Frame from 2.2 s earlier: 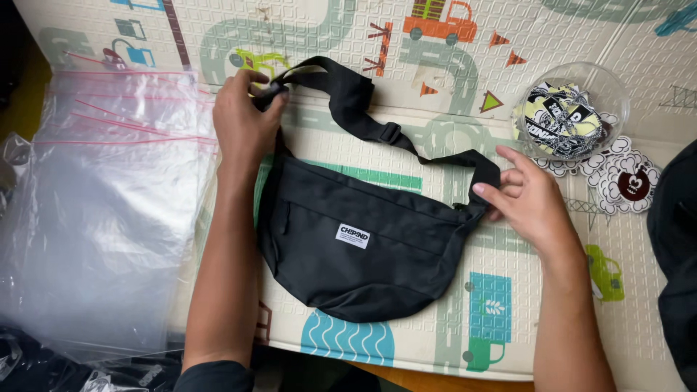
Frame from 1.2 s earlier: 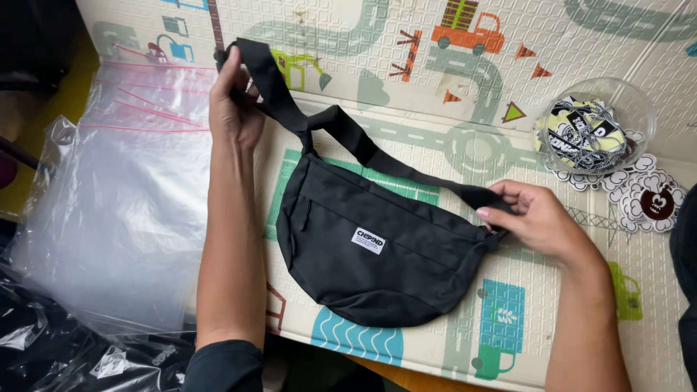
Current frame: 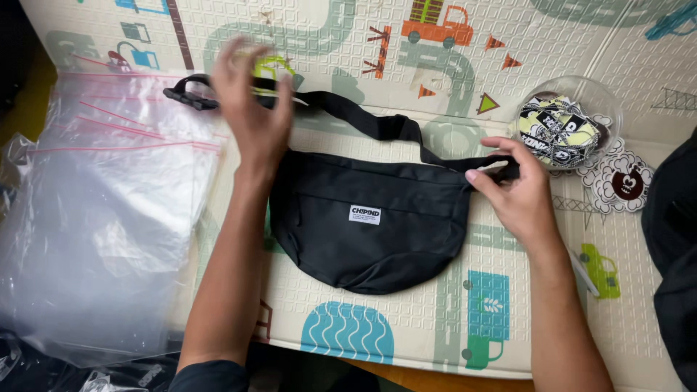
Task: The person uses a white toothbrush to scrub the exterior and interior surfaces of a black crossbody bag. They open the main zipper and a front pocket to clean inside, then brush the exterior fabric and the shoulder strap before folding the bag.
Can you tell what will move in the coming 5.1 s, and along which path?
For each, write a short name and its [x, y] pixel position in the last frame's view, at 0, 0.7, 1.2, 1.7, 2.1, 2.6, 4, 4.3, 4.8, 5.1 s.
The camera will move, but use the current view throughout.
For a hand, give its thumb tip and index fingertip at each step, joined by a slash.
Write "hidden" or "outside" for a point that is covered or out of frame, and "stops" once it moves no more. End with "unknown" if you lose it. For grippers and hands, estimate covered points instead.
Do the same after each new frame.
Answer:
black crossbody bag: [368, 221] [378, 250] [380, 251] [380, 251] [382, 250] [373, 239] [404, 209] [416, 239] [406, 255] [405, 254]
left hand: [283, 72]/[274, 52] [400, 178]/[397, 176] [416, 187]/[421, 161] [412, 177]/[403, 173] [400, 151]/[390, 158] [255, 58]/[268, 72] [171, 85]/[146, 57] [187, 78]/[192, 78] [257, 107]/[268, 70] [352, 147]/[359, 132]
right hand: [469, 173]/[481, 145] [414, 186]/[426, 162] [428, 189]/[433, 153] [422, 192]/[426, 155] [419, 186]/[427, 157] [454, 185]/[450, 164] [600, 155]/[581, 151] [556, 204]/[522, 181] [481, 212]/[478, 206] [431, 195]/[433, 171]

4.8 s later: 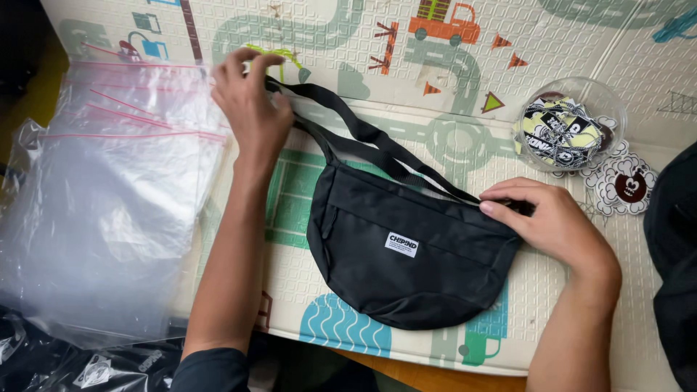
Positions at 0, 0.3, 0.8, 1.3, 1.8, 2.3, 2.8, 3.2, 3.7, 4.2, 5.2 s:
black crossbody bag: [407, 249] [407, 248] [403, 248] [403, 249] [401, 247] [399, 245] [380, 244] [380, 245] [394, 246] [396, 245] [403, 244]
left hand: [264, 99]/[277, 62] [357, 141]/[365, 126] [365, 152]/[386, 155] [357, 153]/[366, 151] [381, 174]/[379, 164] [375, 160]/[367, 157] [368, 137]/[359, 138] [363, 149]/[372, 127] [404, 175]/[406, 167] [398, 186]/[402, 177] [418, 189]/[417, 183]
right hand: [483, 209]/[481, 203] [434, 191]/[437, 168] [396, 155]/[392, 163] [419, 146]/[418, 136] [455, 167]/[456, 166] [444, 184]/[458, 180] [440, 197]/[466, 206] [423, 198]/[437, 152] [455, 183]/[472, 173] [436, 185]/[445, 171] [426, 210]/[429, 200]

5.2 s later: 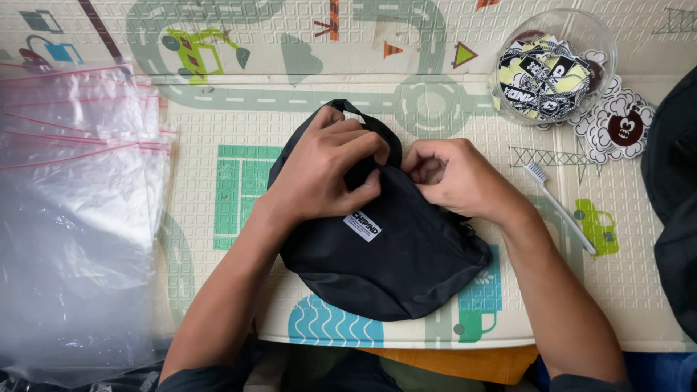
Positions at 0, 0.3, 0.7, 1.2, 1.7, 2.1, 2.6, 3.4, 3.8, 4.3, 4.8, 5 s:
black crossbody bag: [378, 234] [379, 240] [383, 244] [381, 229] [379, 206] [361, 204] [363, 204] [363, 205] [359, 206] stops
left hand: [382, 174]/[379, 167] [391, 171]/[386, 165] [393, 174]/[382, 154] [347, 158]/[343, 142] [331, 137]/[328, 130] [318, 131]/[310, 130] [408, 197]/[416, 167] [415, 194]/[456, 179] [405, 193]/[427, 184] [405, 185]/[427, 166] [407, 185]/[422, 169] [407, 183]/[420, 169]
right hand: [401, 190]/[402, 178] [392, 209]/[385, 196] [422, 243]/[408, 229] [445, 204]/[450, 201] [432, 143]/[437, 143] [418, 138]/[418, 141] [459, 150]/[460, 144] [464, 173]/[455, 160] [437, 157]/[436, 152] [447, 149]/[454, 139] [447, 152]/[445, 147] [445, 159]/[443, 153]

